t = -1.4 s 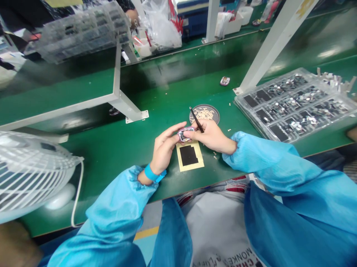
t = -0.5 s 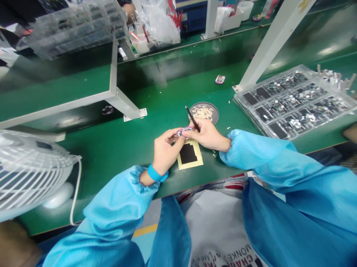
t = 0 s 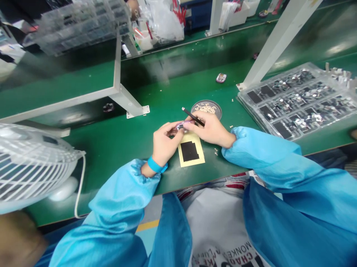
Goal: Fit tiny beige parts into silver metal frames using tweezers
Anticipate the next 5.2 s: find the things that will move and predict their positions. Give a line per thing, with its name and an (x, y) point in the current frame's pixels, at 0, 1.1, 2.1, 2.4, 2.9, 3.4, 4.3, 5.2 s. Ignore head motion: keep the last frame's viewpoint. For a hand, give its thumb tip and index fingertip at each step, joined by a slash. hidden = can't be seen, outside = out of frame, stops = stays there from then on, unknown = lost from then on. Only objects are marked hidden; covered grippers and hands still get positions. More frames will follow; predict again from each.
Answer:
black tweezers: (193, 116) (193, 125) (212, 96) (212, 102) (202, 119) (198, 122) (206, 116) (201, 125)
pink and silver watch frame: (181, 127) (182, 130) (177, 90) (161, 88) stops
pink and silver watch frame: (221, 78) (221, 78) (221, 78) (221, 78) (183, 92) (183, 138) stops
left hand: (185, 129)/(186, 123) (183, 131)/(186, 127) (179, 88)/(178, 82) (206, 88)/(202, 78) (189, 102)/(182, 89) (189, 139)/(187, 133) (188, 134)/(186, 132) (188, 135)/(186, 131)
right hand: (185, 124)/(188, 125) (191, 127)/(191, 127) (213, 102)/(216, 107) (207, 104)/(212, 110) (193, 129)/(195, 129) (192, 133)/(193, 130) (193, 127)/(194, 125) (191, 130)/(191, 129)

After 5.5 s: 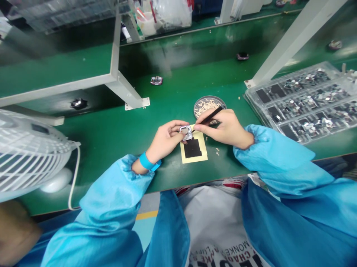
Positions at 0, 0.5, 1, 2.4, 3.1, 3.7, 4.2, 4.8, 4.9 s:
black tweezers: (208, 118) (208, 116) (212, 115) (310, 101) (210, 110) (203, 119) stops
pink and silver watch frame: (186, 133) (185, 131) (181, 127) (187, 134) (182, 127) (186, 127) (186, 125) (190, 125) (190, 125)
small screen and circuit module: hidden hidden hidden (284, 116) (191, 116) (188, 127) stops
left hand: (188, 135)/(189, 126) (189, 134)/(188, 124) (187, 128)/(185, 119) (193, 130)/(190, 127) (177, 118)/(183, 119) (186, 126)/(187, 118) (191, 132)/(187, 116) stops
right hand: (195, 129)/(197, 124) (194, 128)/(196, 124) (197, 125)/(197, 122) (283, 107)/(283, 110) (194, 121)/(196, 122) (191, 129)/(194, 133) (191, 125)/(196, 131) (190, 129)/(198, 123) (190, 131)/(196, 120)

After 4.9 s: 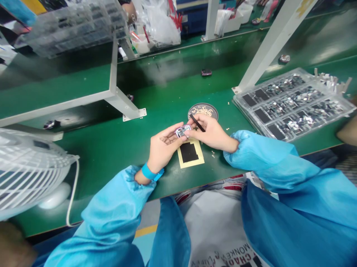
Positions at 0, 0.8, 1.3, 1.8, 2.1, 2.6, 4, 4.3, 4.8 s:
black tweezers: (197, 123) (196, 124) (195, 126) (199, 121) (195, 128) (193, 131) hidden (205, 114) (200, 118)
pink and silver watch frame: (183, 131) (184, 130) (184, 133) (182, 132) (180, 132) (180, 134) (163, 99) (147, 98) (147, 98)
pink and silver watch frame: (206, 73) (206, 73) (206, 73) (206, 73) (206, 73) (206, 73) (206, 73) (202, 64) (223, 66)
small screen and circuit module: (181, 132) (183, 131) (184, 134) (182, 132) (180, 132) (180, 134) (165, 99) (147, 98) (147, 98)
left hand: (187, 139)/(183, 123) (185, 135)/(185, 125) (185, 137)/(187, 129) (183, 135)/(184, 128) (182, 136)/(184, 129) (182, 136)/(185, 130) (166, 100)/(164, 95) (188, 87)/(187, 75) (184, 87)/(188, 92)
right hand: (184, 136)/(189, 126) (182, 134)/(185, 130) (180, 134)/(188, 135) (186, 127)/(187, 126) (186, 134)/(185, 132) (187, 135)/(184, 132) unknown

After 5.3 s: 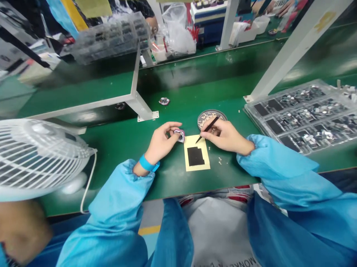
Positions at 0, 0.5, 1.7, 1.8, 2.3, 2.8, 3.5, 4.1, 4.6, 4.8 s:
black tweezers: (208, 128) (207, 132) (211, 134) (211, 135) (214, 133) (212, 128) (208, 127) (299, 80) (299, 84) (265, 87)
pink and silver watch frame: (178, 135) (189, 146) (188, 143) (188, 143) (188, 142) (187, 140) (191, 144) (195, 144) (193, 147) (192, 147)
small screen and circuit module: hidden hidden hidden hidden hidden hidden hidden hidden (290, 97) (257, 97)
left hand: (179, 134)/(182, 125) (192, 145)/(194, 142) (192, 142)/(192, 136) (192, 142)/(192, 136) (192, 143)/(192, 135) (192, 141)/(191, 132) (197, 146)/(196, 134) (198, 144)/(194, 129) (198, 142)/(196, 139) (198, 141)/(195, 139)
right hand: (201, 134)/(202, 131) (201, 138)/(202, 135) (202, 140)/(202, 139) (202, 140)/(202, 139) (203, 139)/(204, 136) (203, 136)/(206, 134) (201, 132)/(203, 129) (284, 82)/(280, 91) (287, 95)/(296, 91) (253, 96)/(254, 95)

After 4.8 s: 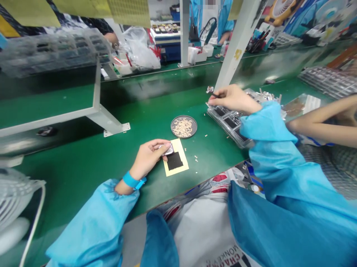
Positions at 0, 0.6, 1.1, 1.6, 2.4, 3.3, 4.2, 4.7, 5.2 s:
black tweezers: (215, 95) (183, 119) (178, 129) (177, 133) (177, 132) (176, 134) stops
pink and silver watch frame: (166, 148) (165, 143) (165, 140) (167, 141) stops
small screen and circuit module: (212, 102) (174, 130) (165, 138) (166, 141) stops
left hand: (172, 144)/(171, 144) (158, 136)/(165, 135) (164, 143)/(162, 131) (168, 146)/(165, 132) (169, 146)/(165, 132) (171, 148)/(166, 133) (171, 146)/(170, 136) stops
right hand: (209, 102)/(210, 101) (173, 128)/(173, 125) (170, 138)/(173, 141) (169, 142)/(173, 143) (169, 142)/(172, 138) (168, 144)/(170, 136) (165, 147)/(171, 141) (163, 145)/(173, 141) (165, 144)/(172, 139)

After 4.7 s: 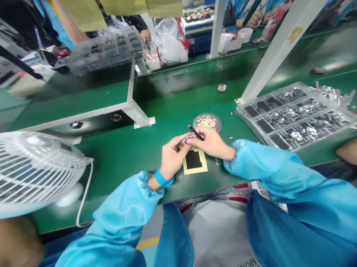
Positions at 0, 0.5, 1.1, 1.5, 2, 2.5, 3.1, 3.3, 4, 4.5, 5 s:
black tweezers: (196, 133) (196, 133) (199, 140) (204, 133) (211, 122) (218, 115) (211, 123) (204, 133) (206, 131) (205, 133) (205, 134)
pink and silver watch frame: (188, 139) (189, 139) (187, 142) (185, 143) (168, 111) (160, 106) stops
pink and silver watch frame: (222, 88) (222, 88) (222, 88) (222, 88) (222, 88) (222, 79) (194, 101) (186, 134) (183, 143) stops
small screen and circuit module: (188, 140) (189, 140) (187, 143) (186, 143) (169, 111) (160, 106) stops
left hand: (192, 143)/(191, 134) (194, 143)/(193, 135) (190, 145)/(193, 136) (186, 144)/(189, 136) (168, 111)/(166, 107) (211, 96)/(205, 88) (188, 112)/(184, 105) (188, 135)/(186, 131) (190, 143)/(187, 140) stops
right hand: (185, 144)/(195, 140) (187, 142)/(194, 138) (194, 144)/(190, 142) (198, 136)/(196, 135) (205, 124)/(206, 125) (213, 116)/(209, 116) (207, 118)/(206, 126) (198, 135)/(200, 133) (200, 134)/(201, 132) (199, 137)/(198, 136) (198, 138)/(198, 136)

